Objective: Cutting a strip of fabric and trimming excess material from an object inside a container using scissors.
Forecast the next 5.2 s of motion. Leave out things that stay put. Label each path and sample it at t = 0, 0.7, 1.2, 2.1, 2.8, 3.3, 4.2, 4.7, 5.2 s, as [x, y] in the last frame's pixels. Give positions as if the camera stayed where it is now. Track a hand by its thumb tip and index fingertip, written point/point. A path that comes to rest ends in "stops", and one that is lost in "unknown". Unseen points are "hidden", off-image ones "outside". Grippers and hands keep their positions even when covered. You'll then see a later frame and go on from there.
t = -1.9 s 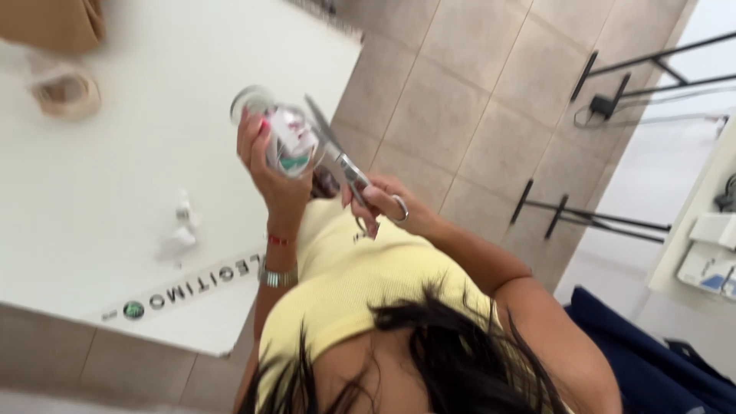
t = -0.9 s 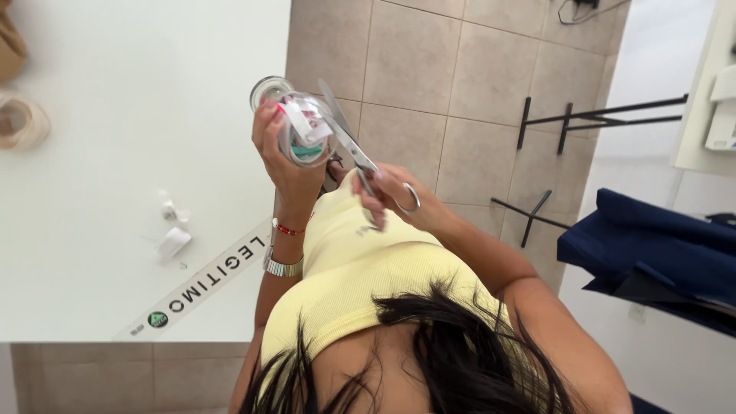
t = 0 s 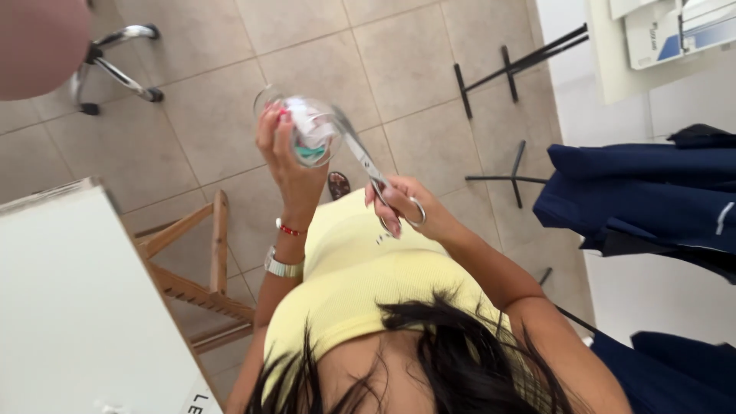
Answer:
clear glass jar with fabric scraps: [302, 129] outside outside outside outside outside outside outside outside
large metal scissors: [370, 168] outside outside outside outside outside outside outside outside
left hand: [336, 139]/[291, 122] outside outside outside outside outside outside outside outside
right hand: [386, 190]/[368, 201] outside/[398, 28] outside outside outside outside outside outside outside

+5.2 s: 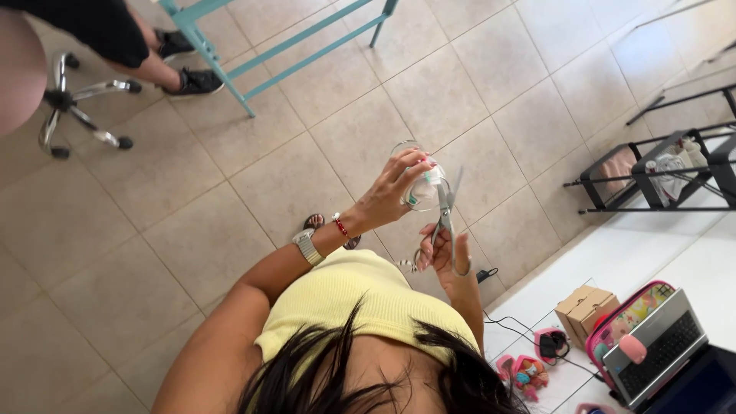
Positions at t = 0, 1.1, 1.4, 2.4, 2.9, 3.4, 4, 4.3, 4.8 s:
clear glass jar with fabric scraps: [421, 182] [421, 175] [419, 178] [412, 174] [413, 174] [413, 168] [415, 177] [412, 175] [416, 171]
left hand: [419, 193]/[434, 167] [422, 189]/[437, 162] [422, 191]/[439, 171] [408, 190]/[428, 167] [410, 189]/[431, 168] [406, 182]/[427, 162] [408, 190]/[430, 170] [412, 189]/[428, 168] [413, 185]/[427, 163]
right hand: [468, 236]/[423, 232] [469, 227]/[433, 228] [478, 223]/[434, 226] [444, 232]/[417, 228] [449, 235]/[415, 227] [445, 240]/[415, 230] [446, 244]/[412, 232] [447, 244]/[411, 232] [441, 250]/[411, 235]

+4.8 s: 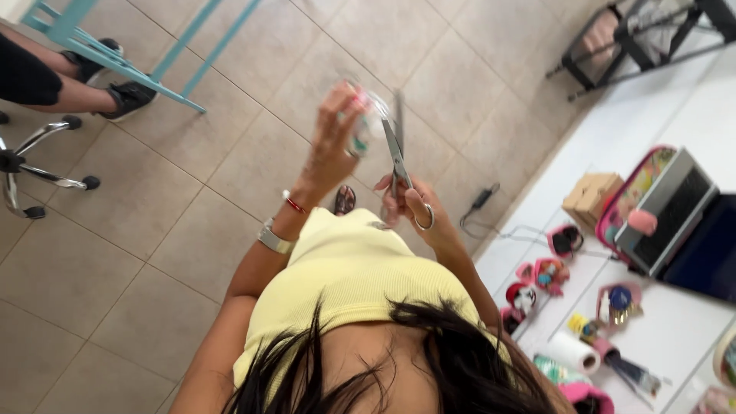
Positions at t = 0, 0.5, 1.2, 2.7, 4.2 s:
clear glass jar with fabric scraps: [361, 117] [346, 116] [351, 118] [344, 111] [367, 128]
large metal scissors: [399, 164] [390, 167] [389, 165] [379, 174] [417, 161]
left hand: [366, 132]/[366, 105] [358, 125]/[356, 99] [358, 129]/[354, 101] [357, 127]/[345, 92] [369, 138]/[361, 105]
right hand: [411, 192]/[381, 186] [401, 196]/[377, 188] [396, 197]/[372, 187] [374, 205]/[365, 193] [418, 199]/[395, 186]

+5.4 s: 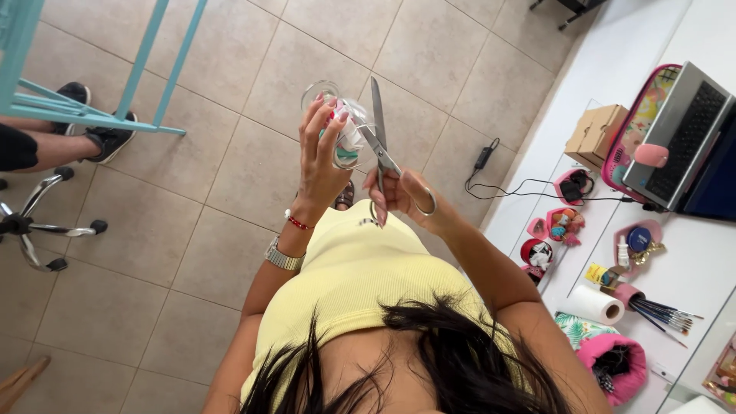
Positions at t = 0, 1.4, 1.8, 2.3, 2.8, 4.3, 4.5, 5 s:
clear glass jar with fabric scraps: [340, 128] outside outside outside outside outside outside outside
large metal scissors: [384, 158] outside outside outside outside outside outside outside
left hand: [353, 135]/[347, 115] outside outside outside outside outside outside outside
right hand: [405, 175]/[367, 183] outside/[405, 5] outside outside outside outside outside outside

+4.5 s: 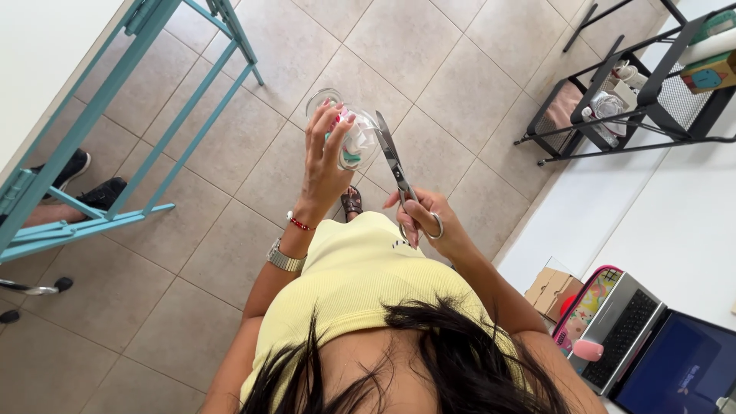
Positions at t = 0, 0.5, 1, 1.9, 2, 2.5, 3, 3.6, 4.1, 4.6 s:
clear glass jar with fabric scraps: [348, 133] [332, 121] [323, 125] [323, 119] [325, 123] [283, 117] outside outside outside outside
large metal scissors: [399, 179] [413, 186] [490, 121] [437, 141] [441, 145] [416, 159] [292, 66] outside outside outside
left hand: [359, 143]/[355, 117] [344, 134]/[326, 104] [340, 137]/[305, 103] [352, 152]/[289, 89] [352, 160]/[294, 91] [328, 138]/[232, 107] [253, 44]/outside outside outside outside
right hand: [407, 200]/[389, 199] [423, 208]/[405, 203] [488, 180]/[458, 139] [434, 188]/[432, 137] [452, 197]/[427, 154] [440, 164]/[403, 192] [328, 51]/[296, 113] outside outside/[269, 7] outside

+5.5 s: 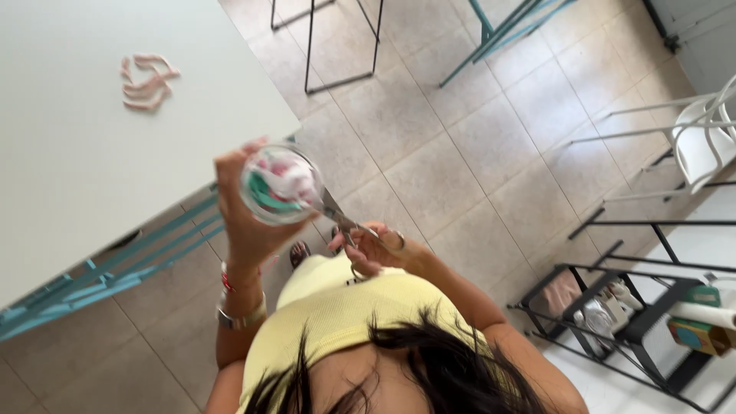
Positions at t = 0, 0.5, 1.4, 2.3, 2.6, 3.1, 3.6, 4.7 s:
clear glass jar with fabric scraps: [281, 184] [296, 189] [287, 187] [271, 178] [273, 179] [291, 186] [281, 183] [258, 186]
large metal scissors: [342, 220] [334, 223] [334, 224] [331, 221] [330, 219] [337, 223] [332, 224] [324, 225]
left hand: [324, 211]/[257, 156] [330, 214]/[268, 159] [324, 210]/[263, 159] [318, 205]/[251, 152] [324, 207]/[256, 155] [328, 209]/[264, 157] [325, 208]/[259, 156] [306, 212]/[222, 161]
right hand: [384, 222]/[337, 239] [371, 223]/[324, 242] [365, 224]/[322, 242] [360, 228]/[326, 243] [360, 228]/[327, 242] [365, 226]/[324, 242] [358, 224]/[330, 242] [357, 226]/[327, 248]

